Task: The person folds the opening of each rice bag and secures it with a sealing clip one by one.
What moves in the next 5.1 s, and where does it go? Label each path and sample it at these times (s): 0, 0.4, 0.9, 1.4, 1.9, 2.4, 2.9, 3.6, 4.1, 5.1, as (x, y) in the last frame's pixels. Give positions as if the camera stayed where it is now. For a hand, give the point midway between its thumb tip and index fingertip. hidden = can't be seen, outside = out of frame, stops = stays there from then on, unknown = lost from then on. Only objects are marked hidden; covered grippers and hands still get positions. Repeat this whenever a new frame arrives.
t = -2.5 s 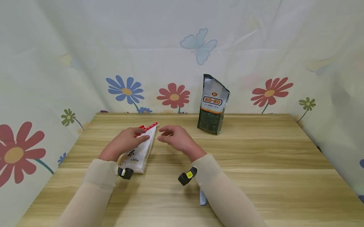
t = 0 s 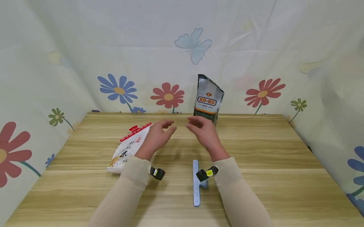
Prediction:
left hand: (172, 124) (175, 122) (181, 121) (183, 120) (185, 117) (188, 115) (189, 113) (193, 112) (195, 111) (191, 110)
right hand: (184, 121) (190, 119) (195, 118) (199, 116) (203, 114) (206, 113) (210, 112) (214, 110) stops

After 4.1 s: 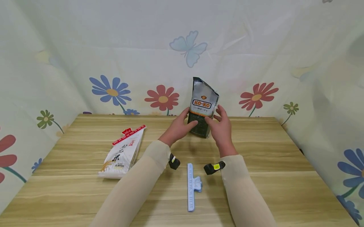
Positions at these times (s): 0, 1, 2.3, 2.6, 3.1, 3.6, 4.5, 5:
green and silver KO-KO rice bag: (202, 108) (200, 111) (192, 120) (188, 121) (179, 126) (172, 131) (159, 142) (156, 145)
left hand: (190, 114) (186, 112) (179, 105) (175, 103) (167, 104) (158, 106) (141, 112) (137, 116)
right hand: (208, 111) (208, 111) (200, 109) (196, 107) (189, 109) (181, 112) (169, 119) (166, 124)

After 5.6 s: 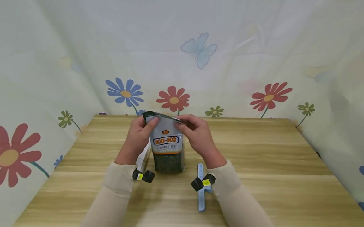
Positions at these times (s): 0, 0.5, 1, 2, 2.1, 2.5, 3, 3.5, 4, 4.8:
left hand: (157, 120) (154, 116) (155, 114) (163, 121) (162, 121) (159, 117) (158, 117) (162, 121) (165, 123) (167, 123)
right hand: (172, 122) (174, 123) (170, 128) (167, 124) (166, 126) (166, 126) (170, 128) (173, 127) (175, 125) (180, 127)

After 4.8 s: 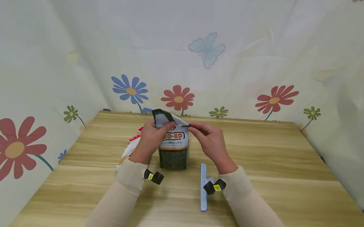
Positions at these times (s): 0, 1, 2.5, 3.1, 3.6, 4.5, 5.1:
light blue sealing clip: (204, 187) (204, 187) (206, 186) (206, 184) (212, 174) (213, 168) (213, 163)
right hand: (185, 127) (200, 145) (206, 177) (207, 177) (205, 168) (207, 164) (207, 159)

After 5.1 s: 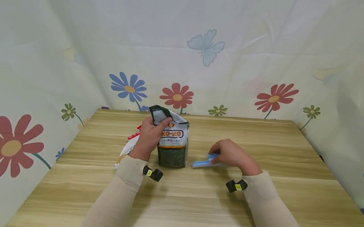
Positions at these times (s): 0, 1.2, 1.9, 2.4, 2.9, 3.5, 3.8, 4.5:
light blue sealing clip: (212, 162) (215, 150) (216, 143) (214, 138) (209, 134) (204, 131) (202, 130) (197, 128)
right hand: (206, 158) (211, 146) (213, 140) (213, 135) (210, 130) (205, 127) (203, 126) (198, 124)

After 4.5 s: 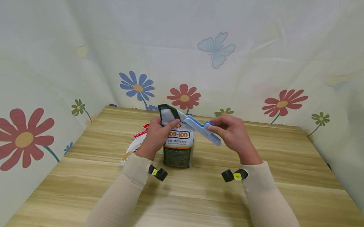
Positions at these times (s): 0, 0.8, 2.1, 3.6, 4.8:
light blue sealing clip: (203, 130) (199, 129) (193, 124) (185, 119) (180, 116)
right hand: (204, 126) (201, 124) (195, 119) (187, 114) (182, 111)

